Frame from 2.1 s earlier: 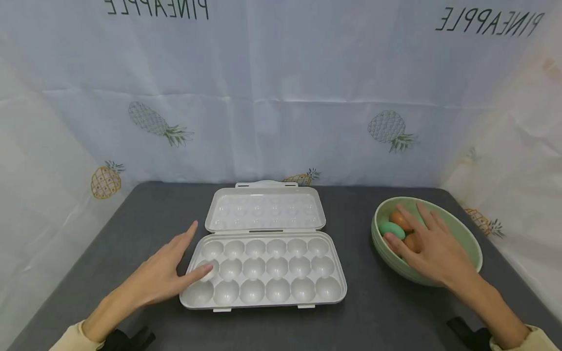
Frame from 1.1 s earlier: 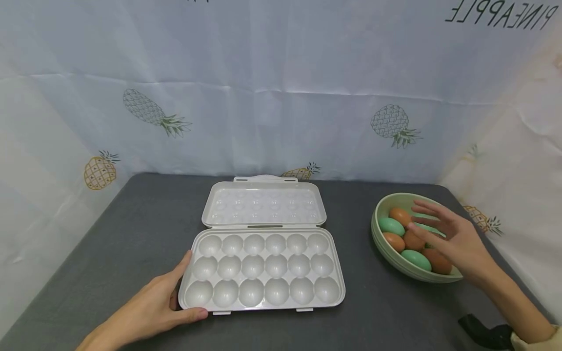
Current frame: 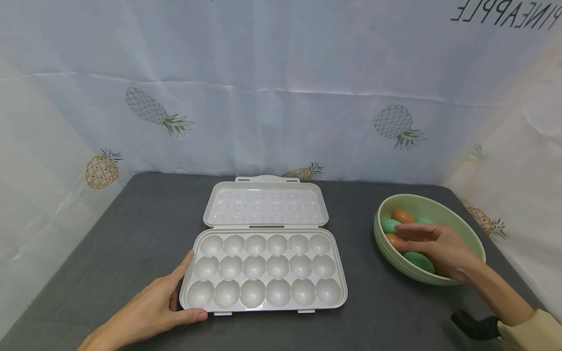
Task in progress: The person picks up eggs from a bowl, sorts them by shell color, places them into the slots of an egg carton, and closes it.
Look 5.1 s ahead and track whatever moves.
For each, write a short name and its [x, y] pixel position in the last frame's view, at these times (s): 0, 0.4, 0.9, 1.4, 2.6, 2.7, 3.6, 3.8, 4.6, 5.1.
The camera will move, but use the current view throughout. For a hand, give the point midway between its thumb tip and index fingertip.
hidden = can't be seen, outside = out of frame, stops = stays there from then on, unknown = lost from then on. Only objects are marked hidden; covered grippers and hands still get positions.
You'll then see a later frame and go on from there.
brown egg: [395, 242] [395, 242] [394, 240] [394, 238] [386, 210] [384, 208] [340, 208] [325, 209] [264, 222] [229, 227]
right hand: [399, 238] [393, 239] [390, 240] [389, 238] [389, 207] [386, 205] [341, 203] [324, 206] [259, 221] [218, 225]

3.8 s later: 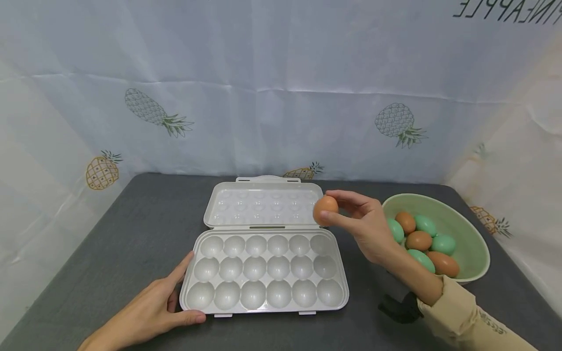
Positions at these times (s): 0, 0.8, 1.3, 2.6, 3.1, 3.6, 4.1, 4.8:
brown egg: [326, 210] [265, 223] [229, 228] [211, 245] stops
right hand: [325, 207] [259, 222] [218, 226] [201, 248] [201, 250] [202, 245] [215, 218] [315, 168]

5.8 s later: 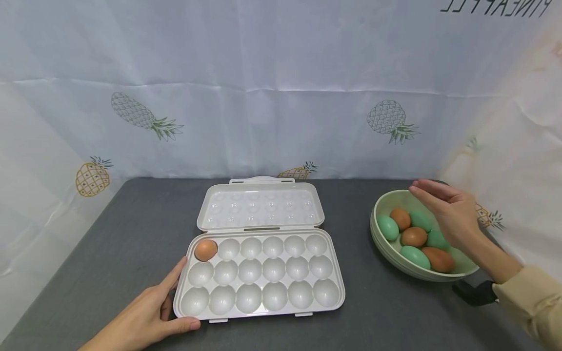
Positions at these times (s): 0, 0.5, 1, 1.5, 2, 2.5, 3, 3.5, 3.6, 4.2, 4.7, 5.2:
brown egg: [400, 218] [400, 218] [400, 218] [392, 218] [391, 219] [392, 210] [391, 194] [387, 190] [386, 189] [363, 190] [330, 195] [287, 196]
right hand: [419, 186] [406, 211] [402, 213] [393, 215] [391, 215] [391, 207] [394, 192] [393, 186] [390, 184] [361, 185] [327, 188] [283, 192]

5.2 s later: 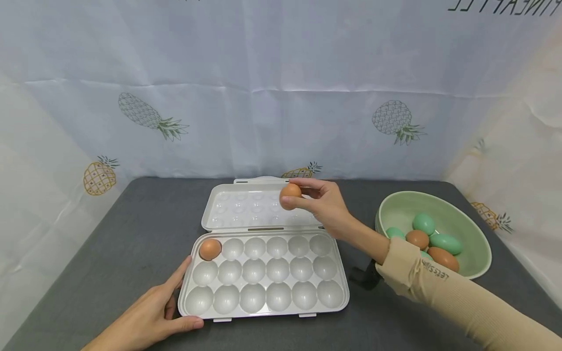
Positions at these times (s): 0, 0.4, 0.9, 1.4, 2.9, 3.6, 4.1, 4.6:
brown egg: [291, 196] [262, 210] [244, 228] [232, 246] stops
right hand: [287, 192] [255, 206] [236, 227] [220, 249] [222, 252] [226, 238] [236, 223] [295, 187]

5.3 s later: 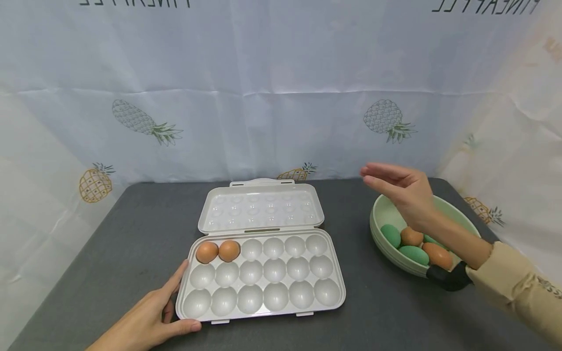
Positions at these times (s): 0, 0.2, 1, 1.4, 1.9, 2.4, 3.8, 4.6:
brown egg: [412, 236] [412, 236] [412, 236] [412, 236] [410, 235] [409, 234] [406, 220] [406, 192]
right hand: [369, 173] [396, 177] [429, 204] [422, 228] [411, 235] [406, 235] [404, 220] [408, 190]

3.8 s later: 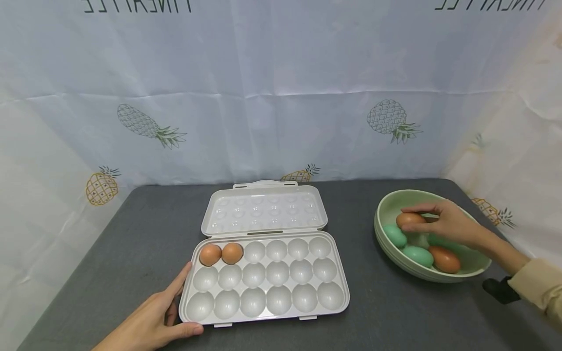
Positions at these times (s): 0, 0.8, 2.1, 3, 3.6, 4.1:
brown egg: [410, 221] [410, 193] [355, 194] [297, 217] [265, 238] [256, 249]
right hand: [409, 222] [413, 192] [355, 189] [294, 215] [258, 238] [248, 251]

